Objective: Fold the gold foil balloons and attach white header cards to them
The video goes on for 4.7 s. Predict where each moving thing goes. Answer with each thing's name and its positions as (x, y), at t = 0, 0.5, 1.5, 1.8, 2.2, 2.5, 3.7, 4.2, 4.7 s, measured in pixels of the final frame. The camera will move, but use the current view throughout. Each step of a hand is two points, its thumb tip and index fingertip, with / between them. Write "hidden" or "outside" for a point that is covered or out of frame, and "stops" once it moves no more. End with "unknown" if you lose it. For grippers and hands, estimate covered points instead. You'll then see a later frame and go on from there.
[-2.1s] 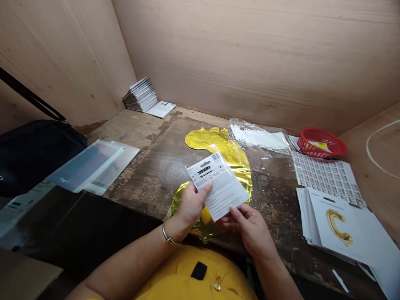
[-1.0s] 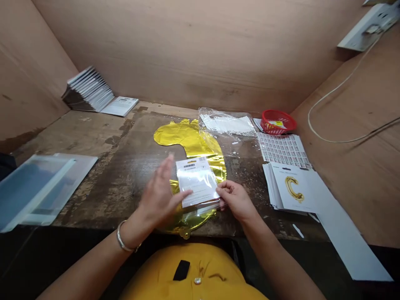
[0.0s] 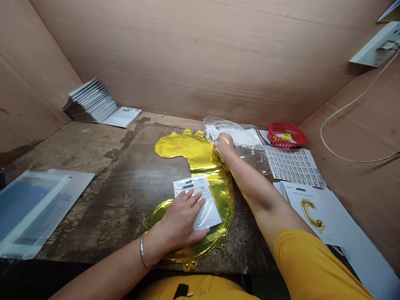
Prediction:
white card packet in clear sleeve: (199, 203) (199, 202) (200, 204) (199, 202) (196, 206) (197, 212) (193, 212) (198, 217) (205, 216)
thin white straw: hidden (234, 204) (217, 219) hidden hidden hidden hidden hidden hidden
left hand: (206, 232)/(205, 201) (212, 221)/(207, 205) (208, 225)/(205, 200) (207, 227)/(205, 202) (198, 228)/(202, 207) (177, 248)/(191, 238) (180, 244)/(191, 238) (190, 240)/(191, 245) (200, 243)/(201, 234)
right hand: (211, 140)/(214, 136) (250, 220)/(247, 220) (224, 216)/(227, 220) (224, 216)/(224, 218) (223, 230)/(214, 221) (212, 236)/(207, 234) (193, 245)/(192, 248) (260, 266)/(261, 273) outside

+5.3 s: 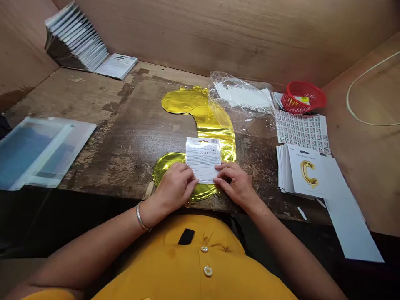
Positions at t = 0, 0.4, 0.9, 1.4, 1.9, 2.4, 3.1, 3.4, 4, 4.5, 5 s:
white card packet in clear sleeve: (204, 159) (206, 159) (208, 157) (181, 139) (121, 63) (117, 63) stops
gold foil C balloon: (216, 133) (216, 133) (216, 133) (216, 133) (216, 133) (213, 137) (213, 147) (210, 147) (220, 158) (208, 191) (209, 159)
left hand: (196, 178)/(192, 181) (194, 171)/(192, 149) (199, 155)/(184, 135) (177, 150)/(183, 139) (121, 73)/(124, 66) (170, 144)/(174, 138) (183, 151)/(178, 157) (181, 142)/(190, 146) unknown
right hand: (216, 177)/(218, 180) (221, 171)/(219, 167) (221, 168)/(225, 156) (196, 146)/(191, 149) (192, 156)/(188, 160) (202, 153)/(197, 152) (208, 171)/(204, 162) (207, 196)/(221, 152) (260, 175)/(256, 157) (233, 223)/(216, 218) (223, 145)/(220, 149)

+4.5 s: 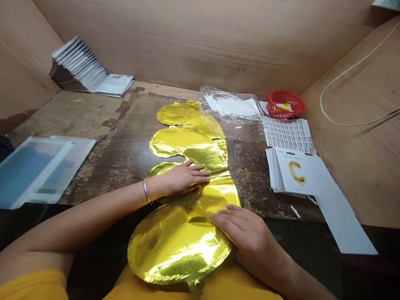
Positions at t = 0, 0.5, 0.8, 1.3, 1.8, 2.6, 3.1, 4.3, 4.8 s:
gold foil C balloon: (203, 196) (200, 165) (194, 163) (194, 162) (188, 157) (196, 162) (193, 157) (189, 147) (193, 166)
left hand: (200, 186)/(211, 183) (185, 186)/(186, 183) (182, 192)/(191, 188) (177, 171)/(176, 155) (171, 162)/(170, 151) (199, 217)/(202, 190) (201, 217)/(202, 190) (168, 132)/(164, 134) (199, 208)/(199, 208)
right hand: (226, 223)/(210, 220) (213, 152)/(211, 156) (200, 143)/(200, 145) (201, 146)/(202, 140) (191, 194)/(191, 167) (224, 210)/(227, 183) (206, 184)/(194, 169) (198, 179)/(188, 169) (241, 182)/(242, 163)

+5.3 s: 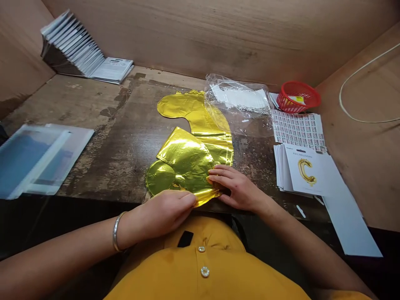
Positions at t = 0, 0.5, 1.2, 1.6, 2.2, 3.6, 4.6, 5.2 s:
gold foil C balloon: (189, 166) (182, 161) (187, 155) (187, 155) (184, 152) (202, 171) (201, 160) (201, 161)
left hand: (190, 206)/(194, 210) (162, 187)/(179, 170) (176, 169)/(174, 151) (176, 165)/(181, 162) (183, 161)/(179, 145) (192, 183)/(189, 187) (186, 167)/(186, 168) (185, 176)/(188, 176)
right hand: (219, 191)/(206, 179) (209, 168)/(211, 176) (209, 162)/(214, 170) (208, 161)/(212, 170) (188, 173)/(188, 152) (211, 192)/(199, 178) (213, 167)/(215, 168) (209, 169)/(204, 163)

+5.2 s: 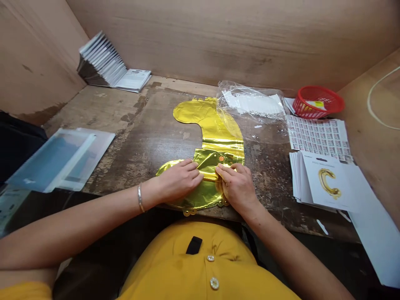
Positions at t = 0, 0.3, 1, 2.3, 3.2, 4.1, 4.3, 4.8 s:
gold foil C balloon: (211, 166) (215, 181) (214, 183) (215, 176) outside (204, 175) hidden hidden
white folded header card with gold C: (329, 182) (329, 182) (329, 182) (329, 182) (337, 185) (198, 171) (208, 175) (207, 176)
left hand: (196, 180)/(198, 181) (214, 198)/(208, 199) (197, 192)/(209, 185) (203, 189)/(211, 178) (320, 174)/(334, 174) (187, 157)/(194, 151) (193, 178)/(202, 165) (198, 158)/(201, 143)
right hand: (219, 174)/(214, 168) (219, 195)/(211, 188) (233, 195)/(219, 189) (224, 191)/(216, 177) outside (215, 176)/(213, 178) (219, 181)/(213, 177) (214, 184)/(214, 186)

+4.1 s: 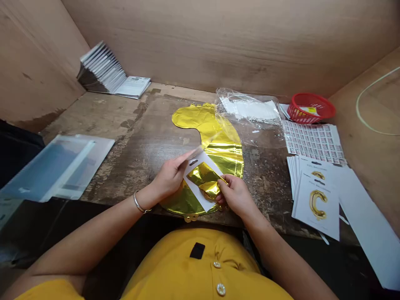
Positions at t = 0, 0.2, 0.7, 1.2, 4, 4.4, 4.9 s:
white folded header card with gold C: (200, 177) (209, 180) (209, 181) (225, 182) (215, 165) (271, 169) (233, 181)
clear plastic sleeve: hidden hidden hidden hidden (45, 130) (192, 168) (188, 165)
left hand: (188, 163)/(196, 157) (194, 184)/(203, 170) (199, 163)/(202, 149) (209, 170)/(207, 167) (42, 147)/(52, 144) (199, 179)/(200, 179) (199, 177)/(203, 164)
right hand: (216, 181)/(215, 184) (220, 186)/(214, 182) (216, 190)/(216, 191) (233, 190)/(224, 176) (223, 167)/(221, 167) (282, 174)/(279, 171) (244, 182)/(240, 183)

